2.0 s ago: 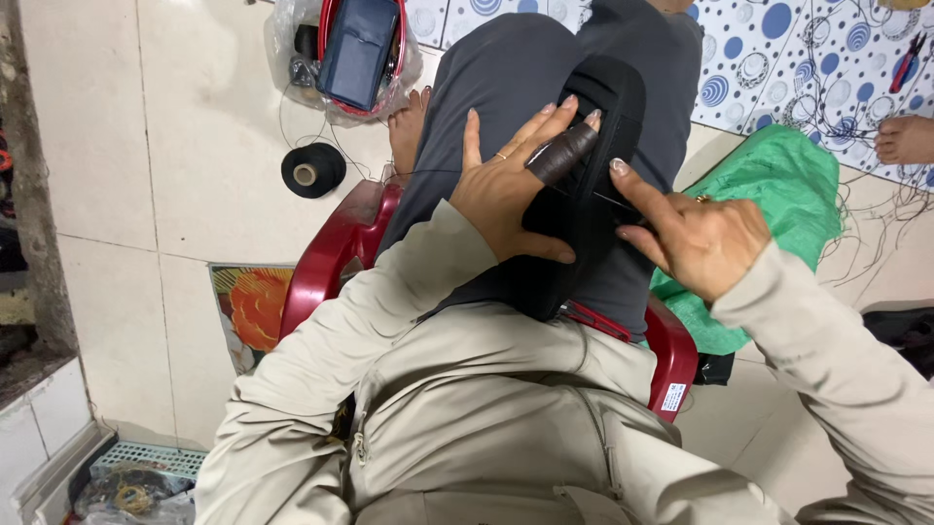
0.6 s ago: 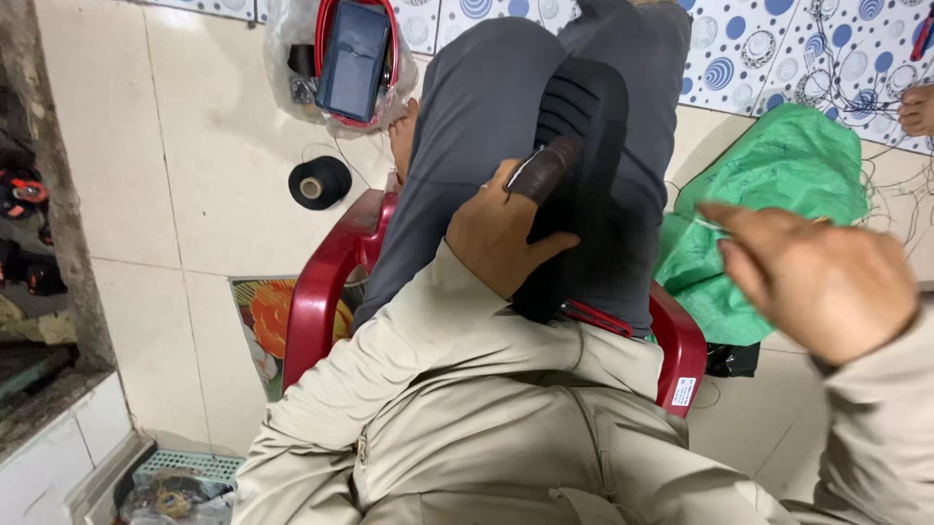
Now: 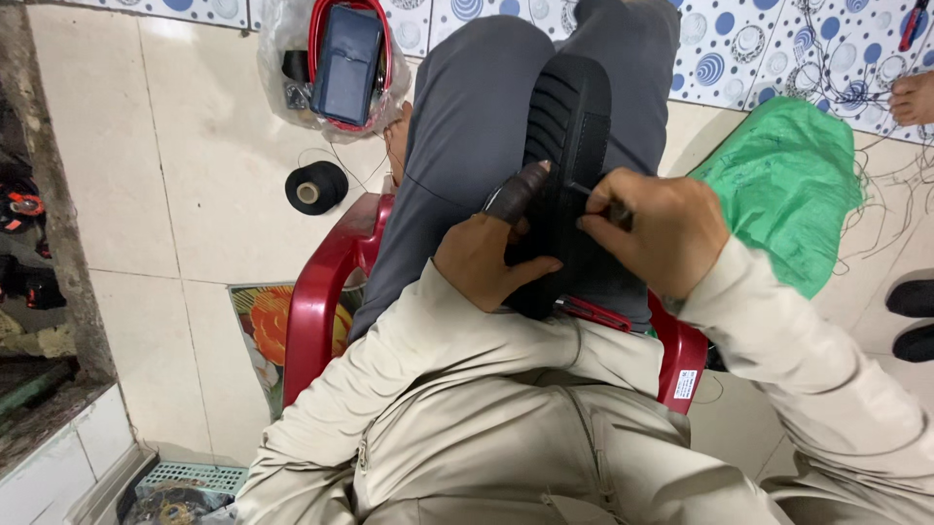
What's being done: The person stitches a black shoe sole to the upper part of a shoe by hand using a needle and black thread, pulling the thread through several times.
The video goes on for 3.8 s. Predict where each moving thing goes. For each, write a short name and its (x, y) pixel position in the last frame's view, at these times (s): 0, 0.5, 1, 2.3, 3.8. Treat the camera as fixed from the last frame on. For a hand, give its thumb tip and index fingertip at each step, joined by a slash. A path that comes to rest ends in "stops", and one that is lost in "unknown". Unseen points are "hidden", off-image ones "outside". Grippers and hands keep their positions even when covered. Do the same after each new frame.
wooden-handled stitching awl: (616, 211) (633, 211) (649, 211) (638, 202) (688, 203)
black stitching thread: (581, 193) (594, 183) (607, 173) hidden (636, 191)
left hand: (570, 269)/(532, 222) (554, 200)/(553, 185) (482, 8)/(467, 43) (561, 251)/(563, 115) (519, 186)/(504, 112)
right hand: (588, 225)/(593, 208) (755, 211)/(734, 178) (619, 209)/(635, 210) (621, 227)/(610, 151) (699, 213)/(663, 153)

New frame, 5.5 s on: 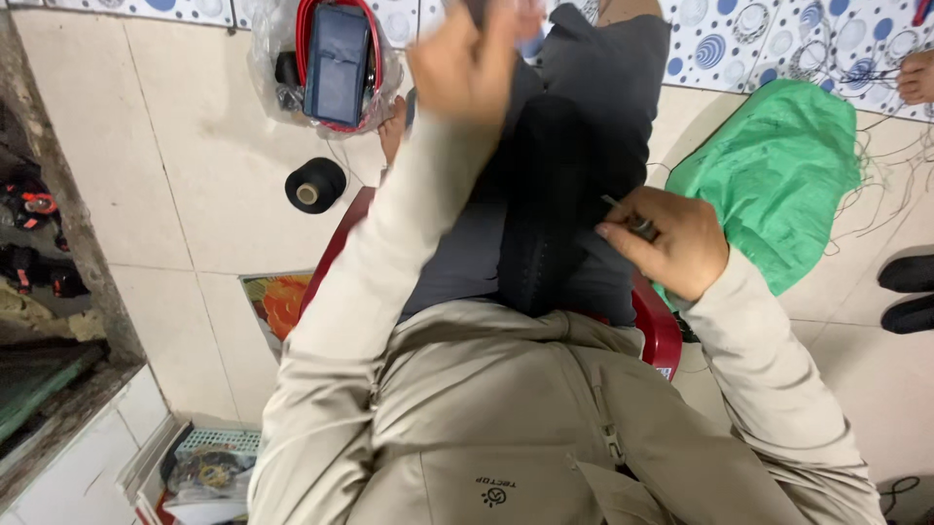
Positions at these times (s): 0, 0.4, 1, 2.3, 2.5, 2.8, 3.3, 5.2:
wooden-handled stitching awl: (636, 223) (641, 209) (565, 212) (587, 209) (586, 213) (582, 216) (586, 215) hidden
left hand: (507, 26)/(514, 50) (300, 5)/(316, 17) (538, 254)/(519, 130) (558, 257)/(540, 132) (489, 217)/(464, 215) (503, 260)/(517, 237) (528, 222)/(504, 206) (497, 299)/(518, 284)
right hand: (604, 229)/(611, 225) (619, 216)/(627, 207) (608, 228)/(579, 199) (578, 214)/(574, 156) (582, 224)/(582, 159) (573, 225)/(567, 147) (577, 222)/(569, 152) (901, 146)/(906, 150)

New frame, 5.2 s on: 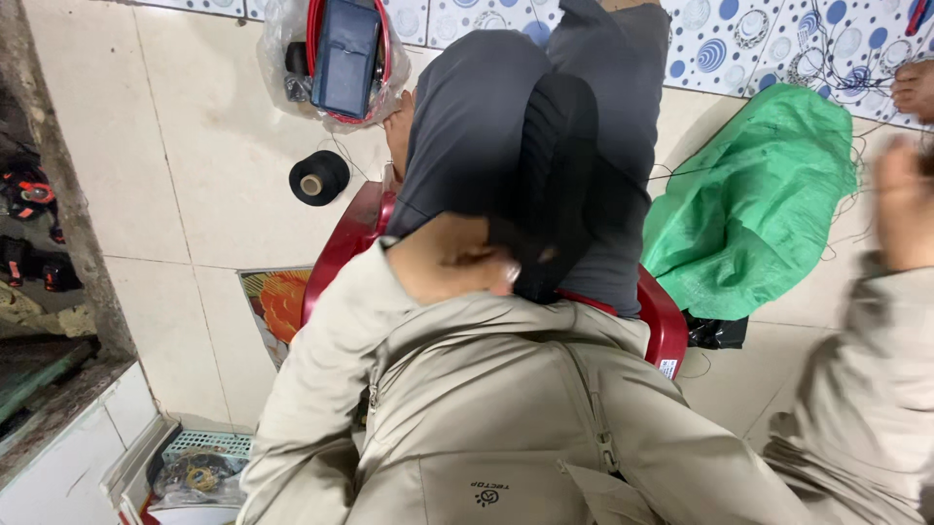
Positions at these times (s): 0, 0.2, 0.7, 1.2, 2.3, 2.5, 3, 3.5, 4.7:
wooden-handled stitching awl: hidden (645, 206) (682, 177) (581, 176) (588, 175) (583, 170) (624, 219) (591, 198) (624, 192)
left hand: (511, 269)/(531, 258) (573, 96)/(528, 122) outside (524, 208)/(532, 110) (569, 242)/(559, 96) (566, 235)/(563, 91) (527, 174)/(496, 168) (530, 265)/(534, 244) (370, 82)/(341, 57)
right hand: (901, 131)/(905, 137) (624, 211)/(614, 182) (659, 185)/(663, 162) (623, 198)/(600, 165) (600, 179)/(578, 133) (595, 173)/(581, 131) (687, 303)/(660, 289) (617, 243)/(604, 214) (582, 208)/(619, 170)

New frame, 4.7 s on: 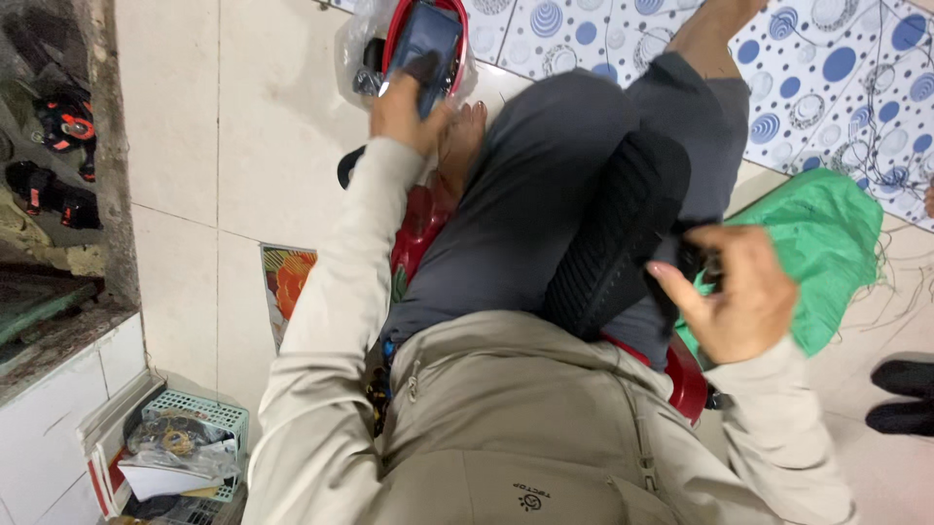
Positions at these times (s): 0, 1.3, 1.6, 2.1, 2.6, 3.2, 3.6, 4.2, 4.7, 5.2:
wooden-handled stitching awl: (698, 260) (689, 265) (691, 265) (689, 285) (687, 302) (684, 326) (732, 279) (675, 303) (765, 326) (742, 295)
phone in blue flip case: (425, 52) (426, 51) (424, 43) (578, 147) (703, 314) (684, 228) (672, 190) (582, 159) (407, 83) (418, 85)
left hand: (453, 99)/(430, 69) (439, 92)/(425, 88) (423, 70)/(405, 75) (483, 190)/(460, 175) outside/(609, 427) (583, 338)/(565, 319) (500, 185)/(547, 186) (577, 203)/(576, 156) (413, 98)/(382, 91) (472, 83)/(452, 46)
right hand: (651, 265)/(694, 237) (655, 250)/(673, 256) (654, 254)/(669, 253) (719, 200)/(694, 153) (740, 248)/(649, 232) (702, 258)/(671, 240) (693, 248)/(690, 233) (600, 264)/(601, 242) (793, 266)/(776, 257) (694, 283)/(704, 259)

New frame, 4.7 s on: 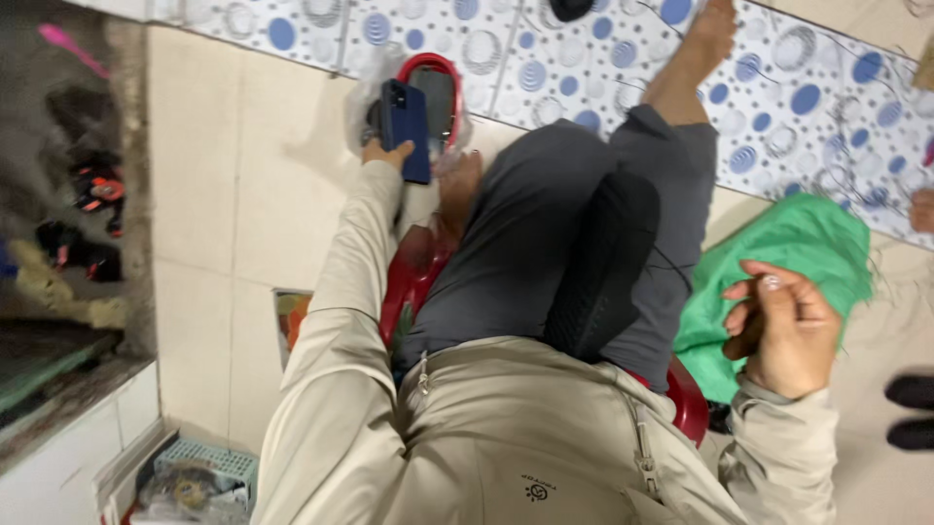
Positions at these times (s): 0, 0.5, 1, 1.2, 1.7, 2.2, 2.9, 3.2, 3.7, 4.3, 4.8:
black shoe: (601, 265) (601, 265) (608, 276) (612, 289) (618, 272) (610, 271) stops
wooden-handled stitching awl: (747, 332) (720, 304) (691, 311) (665, 316) (696, 292) (691, 293) (685, 293) (749, 280) (650, 260) (683, 276) (665, 261)
black stitching thread: (668, 265) (663, 280) (630, 290) (632, 290) (649, 270) hidden hidden hidden hidden hidden hidden
left hand: (411, 143)/(382, 139) (462, 128)/(443, 98) (630, 313)/(648, 205) (628, 326)/(659, 231) (627, 316)/(652, 205) (591, 313)/(577, 245) unknown
right hand: (765, 274)/(750, 267) (677, 296)/(683, 272) (647, 300)/(646, 304) (637, 312)/(652, 313) (679, 282)/(670, 281) (816, 352)/(829, 332) (655, 274)/(673, 297) (728, 283)/(724, 258) (679, 291)/(668, 255) (709, 291)/(661, 251) (659, 269)/(657, 224)

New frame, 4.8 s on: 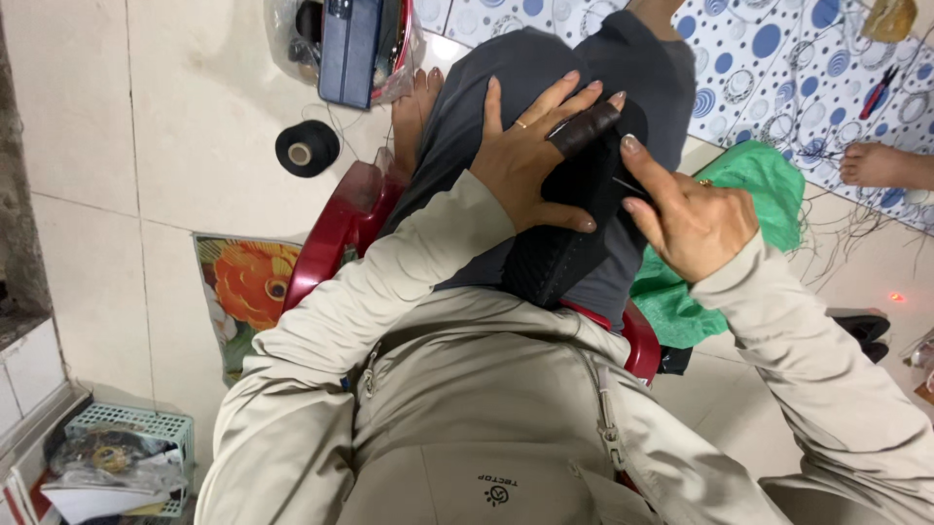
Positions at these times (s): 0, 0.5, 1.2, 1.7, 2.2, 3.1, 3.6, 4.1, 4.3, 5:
wooden-handled stitching awl: (636, 191) (639, 202) (680, 208) (711, 213) (710, 205) (711, 269) (682, 246) (659, 229) (712, 207) (627, 176)
black stitching thread: hidden hidden hidden (650, 187) (655, 189) (683, 230) hidden hidden hidden hidden
left hand: (604, 235)/(612, 105) (549, 220)/(536, 199) (580, 209)/(561, 171) (538, 225)/(495, 235) (522, 204)/(523, 148) (687, 245)/(698, 209) (570, 246)/(566, 240) outside/(613, 0) outside/(518, 9) (588, 226)/(549, 197)
right hand: (629, 201)/(632, 149) (623, 219)/(629, 160) (665, 218)/(640, 164) (674, 208)/(683, 212) (675, 195)/(674, 199) (664, 267)/(722, 184) (768, 236)/(790, 187) (634, 202)/(658, 233) (679, 205)/(696, 190) (652, 210)/(644, 169)

